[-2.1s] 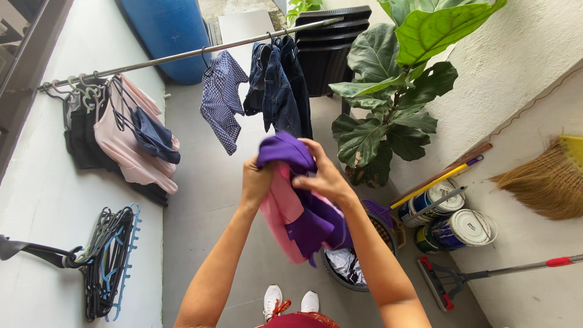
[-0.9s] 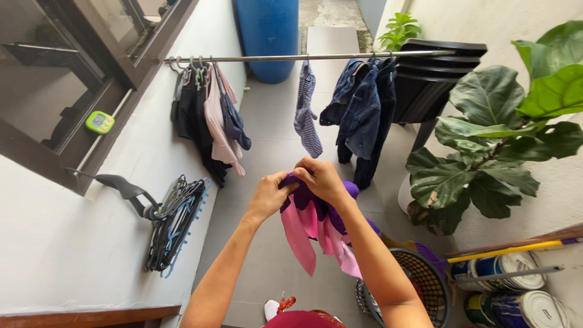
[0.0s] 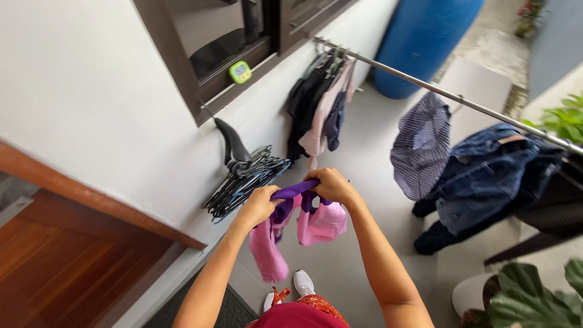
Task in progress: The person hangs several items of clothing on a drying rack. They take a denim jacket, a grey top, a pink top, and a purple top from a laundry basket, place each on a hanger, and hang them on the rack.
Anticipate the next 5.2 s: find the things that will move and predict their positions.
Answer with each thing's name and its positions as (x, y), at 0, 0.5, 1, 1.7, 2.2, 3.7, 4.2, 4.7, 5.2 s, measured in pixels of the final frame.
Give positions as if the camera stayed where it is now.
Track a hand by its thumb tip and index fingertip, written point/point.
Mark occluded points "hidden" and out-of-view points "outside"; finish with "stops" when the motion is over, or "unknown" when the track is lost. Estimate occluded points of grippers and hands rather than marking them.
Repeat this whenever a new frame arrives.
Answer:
pink and purple top: (293, 219) (249, 238) (208, 230) (212, 238) (212, 245) (266, 218) (293, 209) (344, 194) (341, 154)
black plastic hanger: hidden hidden hidden (238, 188) (256, 178) (349, 192) (347, 211) (372, 202) (369, 210)
left hand: (283, 201)/(280, 197) (238, 214)/(237, 204) (211, 228)/(209, 220) (206, 230)/(208, 226) (205, 223)/(207, 218) (265, 180)/(278, 168) (329, 187)/(329, 181) (321, 192)/(320, 187) (356, 215)/(349, 197)
right hand: (313, 189)/(305, 183) (258, 181)/(258, 183) (239, 179)/(240, 181) (233, 183)/(238, 183) (253, 179)/(258, 180) (357, 201)/(360, 199) (341, 205)/(343, 206) (372, 183)/(359, 192) (379, 180)/(369, 172)

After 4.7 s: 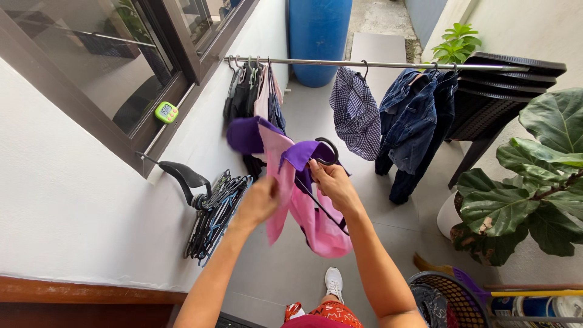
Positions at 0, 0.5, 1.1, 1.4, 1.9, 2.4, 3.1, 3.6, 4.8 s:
pink and purple top: (296, 182) (277, 150) (323, 195) (322, 208) (314, 195) (324, 182) (347, 140) (327, 130) (253, 102)
black plastic hanger: (321, 178) (314, 183) (319, 167) (319, 171) (328, 175) (339, 159) (354, 114) (324, 107) (246, 80)
left hand: (277, 190)/(275, 187) (317, 196)/(306, 184) (313, 214)/(306, 213) (305, 189)/(289, 172) (299, 167)/(300, 158) (278, 154)/(276, 150) (340, 125)/(334, 110) (316, 111)/(312, 106) (239, 90)/(235, 93)
right hand: (313, 162)/(307, 175) (310, 156)/(301, 153) (311, 167)/(313, 170) (318, 175)/(320, 174) (329, 172)/(331, 170) (343, 163)/(350, 159) (353, 121)/(354, 115) (338, 99)/(341, 92) (263, 77)/(262, 74)

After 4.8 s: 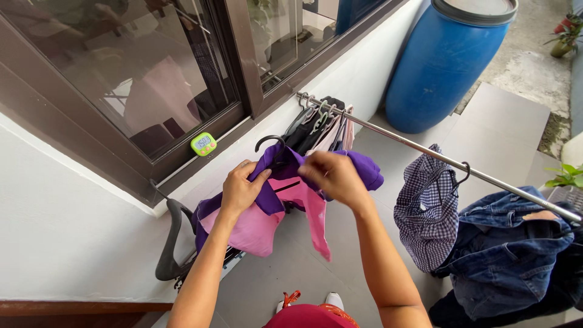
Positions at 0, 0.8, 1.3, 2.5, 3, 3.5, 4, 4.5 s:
pink and purple top: (278, 196) (371, 188) (403, 198) (366, 179) (353, 162) (345, 153) (353, 149) (353, 149)
black plastic hanger: (282, 164) (371, 155) (412, 174) (383, 150) (362, 142) (351, 133) (361, 111) hidden
left hand: (270, 170)/(265, 168) (339, 179)/(333, 158) (376, 173)/(364, 170) (347, 123)/(348, 124) (330, 111)/(332, 112) (341, 111)/(343, 112) (391, 122)/(397, 116) (466, 183)/(481, 172)
right hand: (302, 173)/(304, 167) (399, 170)/(402, 163) (427, 198)/(422, 191) (370, 166)/(370, 164) (351, 155)/(353, 151) (347, 143)/(358, 141) (416, 141)/(425, 137) (501, 212)/(513, 207)

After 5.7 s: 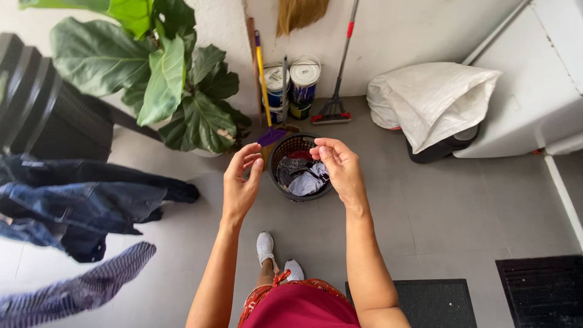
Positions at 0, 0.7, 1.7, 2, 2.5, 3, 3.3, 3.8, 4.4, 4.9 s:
lavender garment with black waistband: (308, 180) (308, 180) (312, 182) (308, 184) (310, 182) (315, 150) (315, 126) (296, 131) (299, 145) (249, 177)
left hand: (261, 160)/(258, 145) (285, 140)/(280, 142) (299, 136)/(297, 128) (302, 141)/(300, 134) (306, 148)/(305, 142) (318, 152)/(322, 136) (311, 121)/(319, 107) (266, 102)/(264, 102) (283, 121)/(279, 116) (222, 186)/(212, 205)
right hand: (320, 149)/(314, 142) (334, 143)/(330, 141) (323, 175)/(323, 172) (320, 185)/(319, 184) (311, 185)/(314, 183) (339, 135)/(331, 136) (343, 123)/(346, 112) (325, 115)/(324, 111) (286, 118)/(280, 112) (263, 155)/(260, 148)

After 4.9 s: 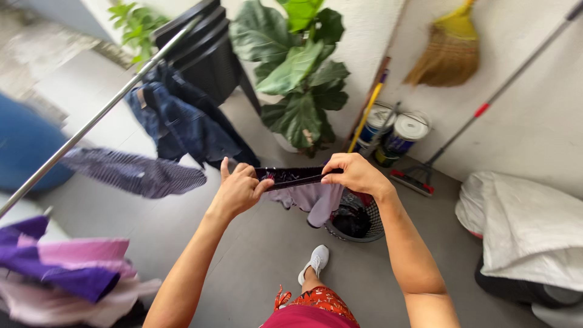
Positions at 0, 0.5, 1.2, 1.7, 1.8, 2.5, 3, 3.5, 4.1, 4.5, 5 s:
lavender garment with black waistband: (301, 190) (222, 231) (150, 284) outside outside outside outside outside outside outside outside
left hand: (271, 185)/(254, 194) (179, 228)/(187, 219) (125, 290)/(120, 280) outside outside outside outside outside outside outside outside
right hand: (324, 182)/(325, 174) (242, 212)/(244, 206) (159, 269)/(156, 251) (152, 295)/(149, 288) (149, 302)/(144, 297) outside outside outside outside outside outside

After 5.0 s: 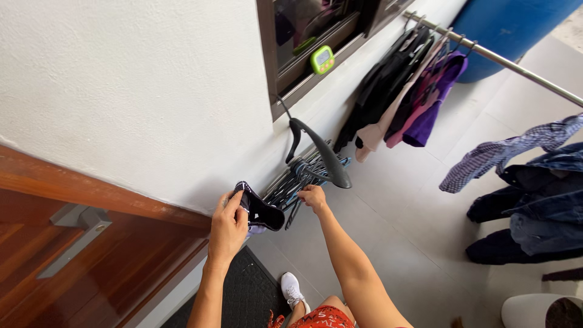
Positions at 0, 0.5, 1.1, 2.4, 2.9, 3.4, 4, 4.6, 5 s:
lavender garment with black waistband: (259, 212) (308, 234) (405, 228) (570, 275) outside outside outside outside outside
black plastic hanger: (301, 196) (348, 188) (445, 209) outside outside outside outside outside outside
left hand: (241, 206)/(243, 191) (295, 204)/(304, 190) (393, 202)/(405, 186) (568, 248)/outside (566, 248)/outside (531, 263)/(551, 258) outside outside outside
right hand: (296, 192)/(299, 192) (347, 209)/(347, 206) (444, 205)/(448, 203) outside outside outside outside outside outside

